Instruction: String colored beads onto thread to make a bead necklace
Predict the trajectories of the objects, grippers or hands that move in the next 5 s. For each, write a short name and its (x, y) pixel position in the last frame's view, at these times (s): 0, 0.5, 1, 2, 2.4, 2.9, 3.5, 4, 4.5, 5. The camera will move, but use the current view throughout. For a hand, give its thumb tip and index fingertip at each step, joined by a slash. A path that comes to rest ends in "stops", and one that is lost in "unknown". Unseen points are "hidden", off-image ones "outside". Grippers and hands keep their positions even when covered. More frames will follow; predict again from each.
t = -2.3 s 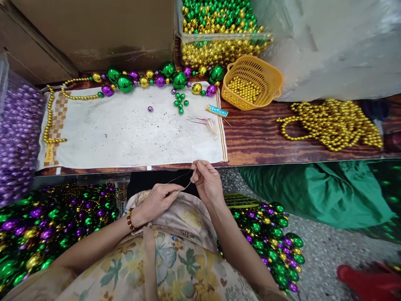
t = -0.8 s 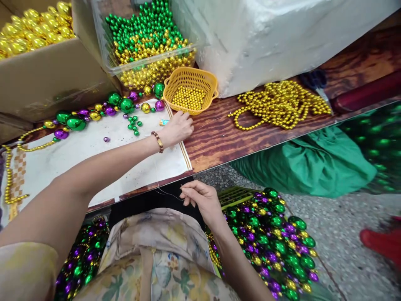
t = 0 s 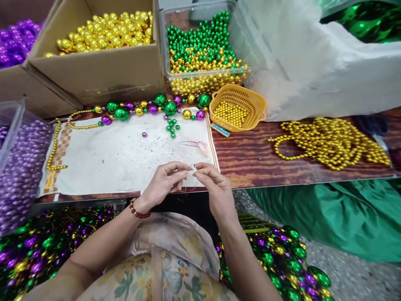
thin white thread: (194, 171) (185, 169) (182, 170) (182, 172) (185, 173) (184, 174) (185, 175) stops
long beading needle: (187, 179) (181, 180) (179, 181) (180, 184) (180, 184) (180, 186) stops
left hand: (191, 172)/(191, 171) (180, 172)/(187, 170) (177, 172)/(185, 171) (177, 176)/(186, 176) (177, 177)/(187, 175) (178, 177)/(187, 175) (179, 177)/(188, 174) (180, 179)/(188, 176) stops
right hand: (196, 173)/(195, 177) (186, 172)/(187, 178) (184, 172)/(184, 179) (183, 172)/(182, 176) (185, 175)/(185, 179) (186, 178)/(185, 181) (186, 177)/(187, 181) (186, 176)/(187, 180) (185, 179)/(187, 180) (184, 180)/(184, 182)

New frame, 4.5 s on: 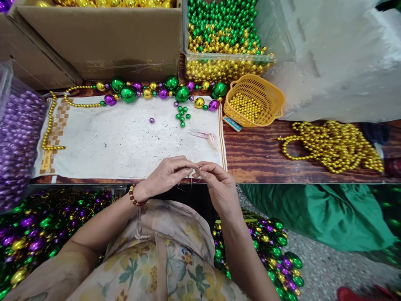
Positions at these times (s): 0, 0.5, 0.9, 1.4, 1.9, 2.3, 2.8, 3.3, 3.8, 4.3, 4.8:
thin white thread: (197, 171) (197, 170) (196, 172) (194, 175) (191, 181) (196, 175) (197, 164) (187, 163) (188, 166) (197, 174) (199, 165)
pink thread snips: (204, 135) (204, 135) (204, 135) (204, 135) (204, 135) (204, 135) (204, 135) (201, 134) (217, 149) (214, 173) (216, 142)
left hand: (194, 170)/(201, 171) (193, 170)/(200, 171) (192, 171)/(200, 173) (188, 172)/(198, 176) (187, 175)/(191, 178) (189, 176)/(192, 177) (196, 172)/(196, 176) (187, 164)/(187, 169) (184, 160)/(187, 165) (195, 167)/(196, 170) (202, 165)/(202, 170)
right hand: (200, 171)/(200, 172) (197, 172)/(197, 174) (198, 172)/(196, 174) (197, 174)/(195, 177) (195, 175)/(194, 181) (200, 167)/(199, 175) (206, 153)/(201, 159) (201, 135)/(200, 132) (216, 152)/(210, 149) (210, 178)/(207, 171) (213, 147)/(214, 139)

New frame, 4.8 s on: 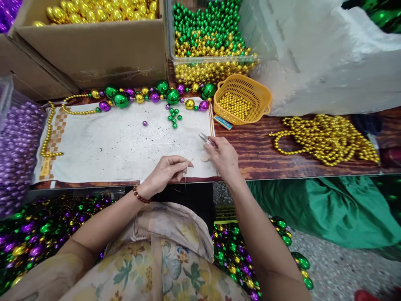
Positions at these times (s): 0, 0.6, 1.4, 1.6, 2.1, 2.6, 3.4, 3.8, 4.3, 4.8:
thin white thread: (190, 163) (186, 160) (189, 160) (191, 164) (188, 165) (186, 165) (185, 165) (185, 164) (193, 161) (206, 201)
long beading needle: (186, 177) (185, 176) (184, 177) (184, 177) (182, 176) (182, 176) (180, 175) (180, 175) (183, 170) (186, 168)
left hand: (193, 163)/(193, 168) (191, 163)/(188, 170) (192, 168)/(192, 173) (188, 168)/(190, 167) (183, 164)/(188, 162) (181, 165)/(188, 164) (181, 165)/(187, 166) (180, 167)/(188, 167) (174, 164)/(182, 162) (182, 170)/(186, 168)
right hand: (206, 146)/(207, 139) (186, 154)/(187, 157) (187, 158)/(188, 159) (196, 156)/(196, 157) (188, 167)/(189, 174) (186, 168)/(188, 175) (186, 167)/(186, 174) (185, 166)/(185, 171) (212, 157)/(208, 161) unknown

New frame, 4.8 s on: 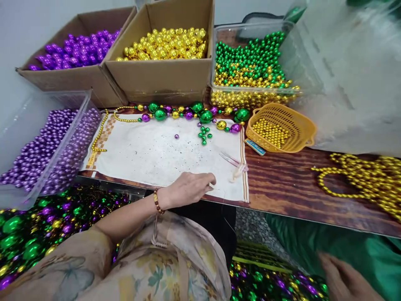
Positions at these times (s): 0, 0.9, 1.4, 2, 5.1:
long beading needle: (212, 186) (223, 187) (208, 167) (199, 166) (186, 155)
small green bead: hidden hidden (192, 139) (188, 142) (191, 166)
left hand: (208, 187)/(212, 186) (203, 144)/(205, 145) (192, 137)/(197, 136) (188, 142)/(190, 138) (123, 44)/(120, 40)

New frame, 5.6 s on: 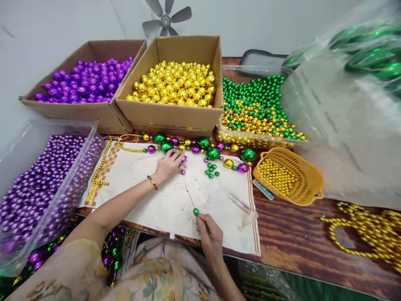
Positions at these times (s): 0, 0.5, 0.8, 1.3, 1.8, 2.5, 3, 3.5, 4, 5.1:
long beading needle: (190, 196) (195, 194) (201, 198) (193, 202) (188, 199) (192, 201) (210, 189) (228, 193) (218, 192) (216, 198)
small green bead: (196, 212) (205, 217) (209, 227) (200, 231) (195, 230) (192, 223) (211, 217) (232, 227) (226, 225) (238, 228)
large purple bead: (176, 156) (184, 181) (193, 195) (187, 201) (182, 201) (187, 197) (211, 204) (232, 213) (224, 211) (232, 214)
left hand: (184, 165)/(186, 154) (179, 166)/(185, 162) (192, 186)/(187, 173) (189, 188)/(187, 172) (181, 179)/(182, 167) (190, 196)/(190, 178) (196, 185)/(198, 176) (205, 175)/(209, 174) (205, 181)/(207, 179) (232, 121)/(236, 121)
right hand: (199, 218)/(194, 219) (204, 219)/(199, 219) (208, 228)/(203, 226) (200, 233)/(196, 231) (197, 231)/(192, 230) (195, 223)/(190, 224) (208, 219)/(205, 217) (223, 227)/(218, 223) (218, 225)/(214, 223) (225, 230)/(215, 232)

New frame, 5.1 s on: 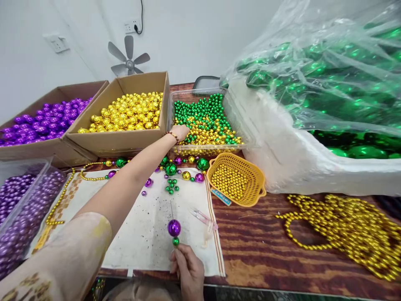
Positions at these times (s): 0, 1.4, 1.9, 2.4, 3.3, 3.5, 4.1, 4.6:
thin white thread: hidden hidden hidden hidden (243, 245) (240, 253) (236, 248) (280, 258)
long beading needle: (172, 213) (130, 223) (135, 231) (189, 238) (265, 237) (282, 237) (246, 235) (260, 242)
small green bead: (176, 242) (129, 270) (109, 267) hidden hidden (57, 237) hidden hidden
large purple bead: (174, 227) (133, 243) (119, 244) hidden hidden (63, 239) hidden hidden
small gold bead: hidden (137, 194) (151, 214) (122, 215) (86, 215) hidden hidden hidden
strand of small gold beads: (58, 202) (58, 202) (58, 202) (58, 202) (69, 192) (64, 208) hidden hidden
left hand: (182, 136)/(187, 135) (135, 195)/(141, 187) (153, 208)/(160, 212) (173, 247)/(174, 260) (88, 217)/(90, 215) (138, 208)/(144, 199) (348, 55)/(301, 50) (347, 42)/(348, 46)
right hand: (178, 248)/(172, 253) (158, 267)/(154, 264) (159, 246)/(174, 221) (184, 234)/(186, 233) (296, 251)/(304, 254) (271, 246)/(267, 243) (258, 257)/(247, 255) (339, 258)/(317, 248)

